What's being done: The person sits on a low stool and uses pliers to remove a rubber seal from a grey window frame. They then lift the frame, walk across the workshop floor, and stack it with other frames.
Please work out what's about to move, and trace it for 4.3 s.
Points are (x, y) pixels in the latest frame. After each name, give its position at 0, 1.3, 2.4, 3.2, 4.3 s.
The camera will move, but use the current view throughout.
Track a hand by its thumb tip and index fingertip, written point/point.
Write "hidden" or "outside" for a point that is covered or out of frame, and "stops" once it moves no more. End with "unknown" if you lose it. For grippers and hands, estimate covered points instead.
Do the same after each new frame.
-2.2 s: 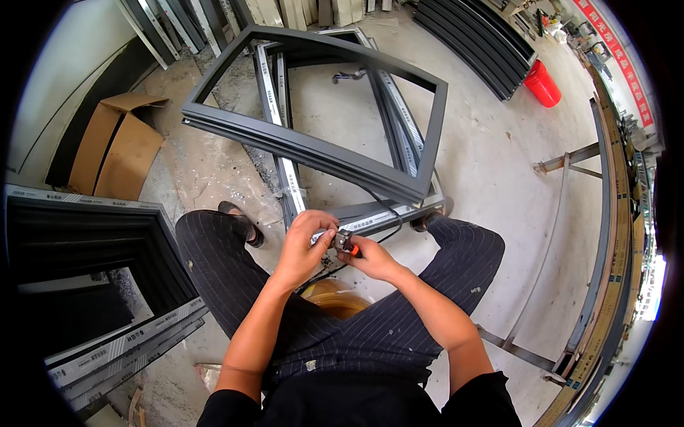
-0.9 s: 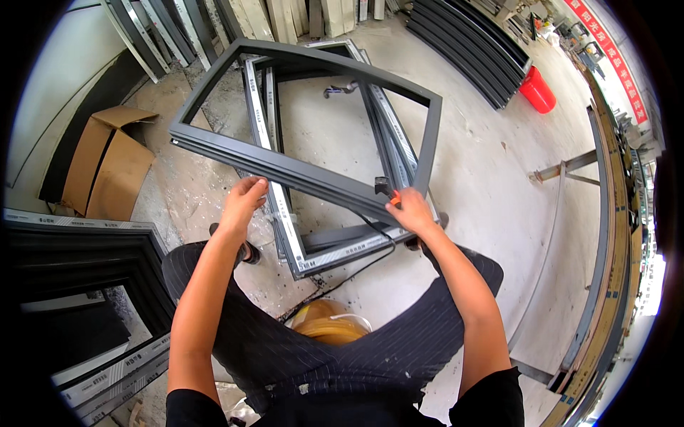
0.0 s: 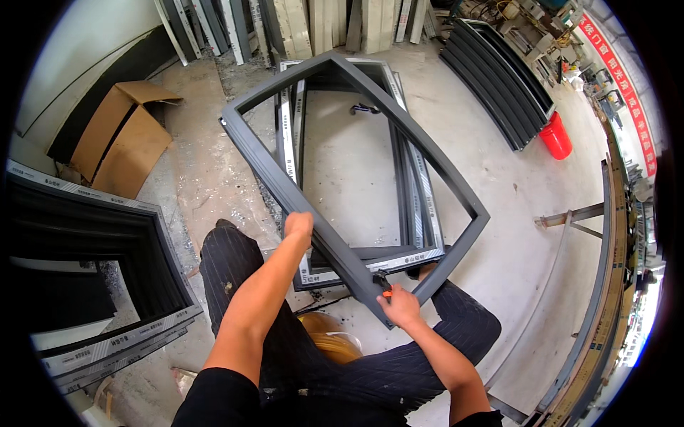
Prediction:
grey window frame: (353, 181) (359, 169) stops
orange-handled pliers: (386, 290) (381, 295) (357, 284) (411, 285) (380, 289)
black rubber seal strip: (333, 302) (327, 309) (328, 323) (328, 308) (332, 322)
left hand: (306, 218)/(307, 222) (300, 268)/(297, 261) (312, 297)/(319, 303) (309, 287)/(327, 289) (316, 290)/(319, 292)
right hand: (379, 298)/(395, 292) (376, 283)/(374, 282) (353, 269)/(352, 276) (420, 262)/(394, 262) (394, 270)/(368, 270)

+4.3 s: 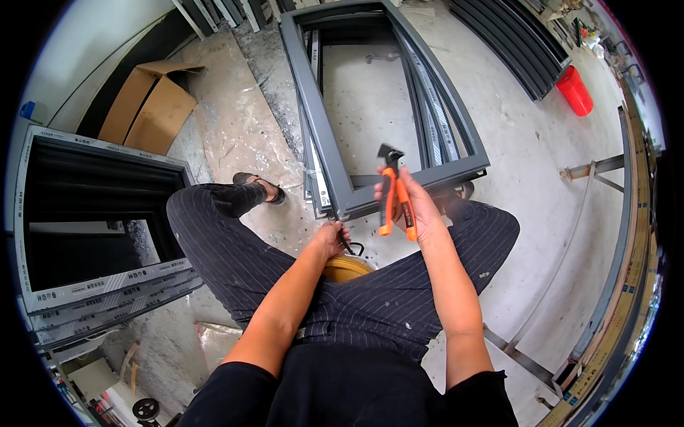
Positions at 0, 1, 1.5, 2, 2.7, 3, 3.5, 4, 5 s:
orange-handled pliers: (394, 189) (408, 183) (386, 199) (367, 232) (369, 229) (368, 227) (368, 226) (368, 224) (423, 296)
black rubber seal strip: (353, 248) (355, 247) (356, 248) (345, 241) (342, 237) (341, 235) (339, 229) (342, 222) (337, 230)
right hand: (407, 167)/(382, 170) (416, 164)/(395, 158) (372, 194)/(371, 192) (368, 242)/(365, 233) (367, 238)/(363, 227) (365, 235)/(364, 227) (363, 235)/(364, 228) (363, 233)/(363, 222) (403, 306)/(418, 286)

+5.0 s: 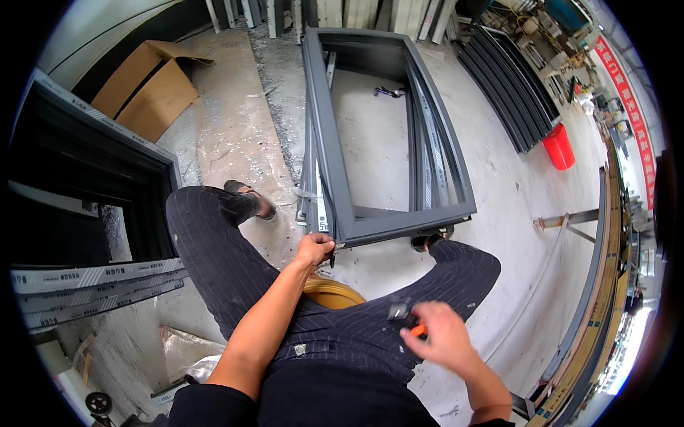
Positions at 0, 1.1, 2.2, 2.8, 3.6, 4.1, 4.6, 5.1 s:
grey window frame: (385, 130) (385, 130) (385, 130) (376, 142) (377, 153) stops
orange-handled pliers: (415, 326) (395, 338) stops
black rubber seal strip: (332, 256) (343, 260) (335, 267) (317, 268) (323, 275) (323, 276) (320, 270) (318, 269)
left hand: (333, 243)/(333, 243) (345, 245)/(343, 244) (315, 253)/(315, 253) (301, 196)/(299, 199) (307, 199)/(307, 205) (309, 213)/(308, 218) (310, 230)/(309, 234) (311, 237)/(309, 239)
right hand: (406, 333)/(419, 316) (356, 263)/(360, 250) (351, 265)/(351, 261) (328, 279)/(326, 278) (334, 282)/(329, 283) (334, 280)/(331, 281) (332, 278)/(330, 279) (328, 277)/(326, 278)

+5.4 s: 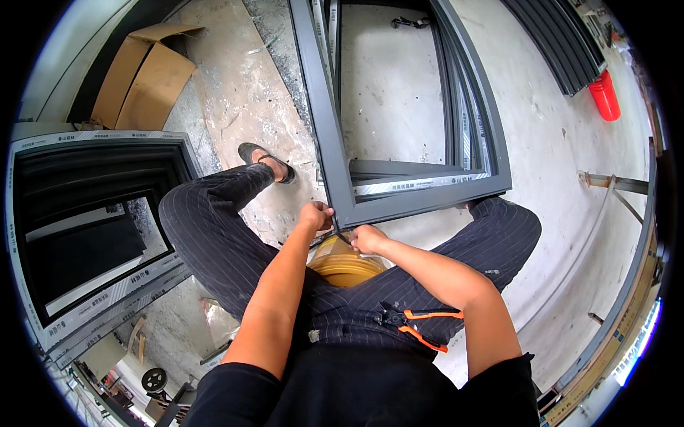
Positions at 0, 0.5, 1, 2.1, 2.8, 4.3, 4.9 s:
left hand: (333, 210)/(330, 213) (334, 218)/(330, 219) (333, 225)/(329, 223) (316, 138)/(311, 143) (313, 155)/(311, 158) (319, 156)/(314, 160) (316, 202)/(324, 205)
right hand: (352, 243)/(353, 244) (351, 244)/(351, 246) (352, 241)/(353, 242) (353, 248)/(355, 244) (351, 245)/(351, 243) (346, 214)/(358, 196) (334, 199)/(348, 181)

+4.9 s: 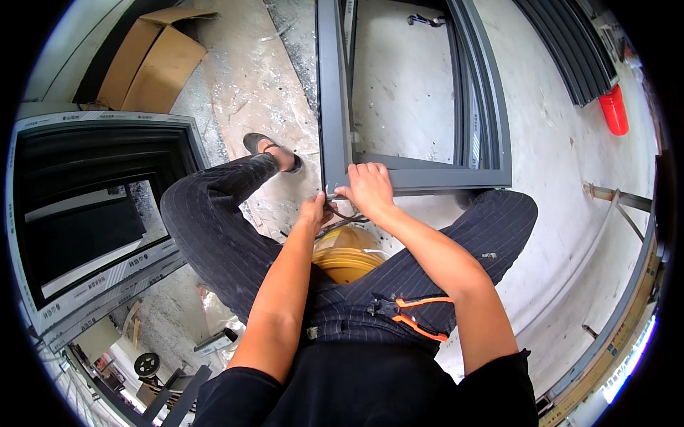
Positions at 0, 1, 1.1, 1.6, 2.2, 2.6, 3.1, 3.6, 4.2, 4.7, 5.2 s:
orange-handled pliers: (404, 312) (404, 312) (404, 312) (404, 312) (404, 312) (404, 312) (404, 312) (404, 312) (404, 312) (405, 322) (431, 301)
black rubber seal strip: (344, 217) (356, 228) (356, 228) (355, 228) (371, 210) (404, 226) (405, 218) (392, 214) (389, 222) (383, 217) (379, 212)
left hand: (322, 193)/(329, 197) (324, 197)/(326, 196) (324, 197)/(326, 196) (327, 197)/(326, 196) (331, 195)/(327, 196) (327, 191)/(328, 191) (327, 192)/(330, 191) (371, 197)/(374, 199) (386, 227)/(386, 226) (371, 221)/(368, 223) (362, 215)/(361, 218)
right hand: (340, 191)/(355, 173) (360, 199)/(361, 210) (359, 198)/(359, 209) (360, 196)/(360, 206) (387, 220)/(393, 217) (438, 193)/(442, 196) (434, 196)/(438, 195) (416, 211)/(417, 208) (394, 227)/(394, 221) (389, 337)/(398, 322) (408, 309)/(407, 290)

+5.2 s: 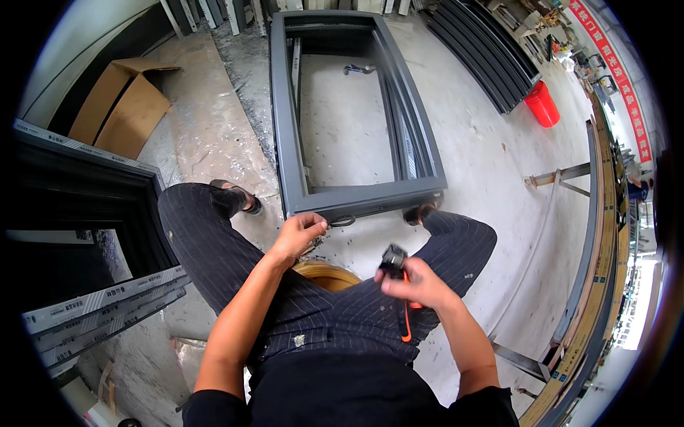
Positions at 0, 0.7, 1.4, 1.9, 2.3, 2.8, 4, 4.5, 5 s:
orange-handled pliers: (402, 284) (344, 242) (338, 229) (337, 230) (385, 222) (565, 228) hidden hidden hidden
black rubber seal strip: (340, 222) (316, 225) (316, 229) (315, 230) (328, 221) (375, 225) (326, 222) (324, 226) (320, 229)
left hand: (326, 226)/(325, 230) (313, 213)/(309, 212) (317, 216)/(313, 213) (315, 215)/(313, 211) (311, 200)/(307, 196) (321, 201)/(324, 197) (327, 197)/(330, 195) (294, 227)/(300, 231) (293, 226)/(297, 225)
right hand: (383, 287)/(378, 276) (335, 247)/(329, 238) (339, 234)/(339, 225) (335, 233)/(342, 232) (376, 202)/(371, 211) (563, 232)/(571, 231) (327, 213)/(329, 204) (354, 210)/(353, 215) (356, 213)/(354, 219)

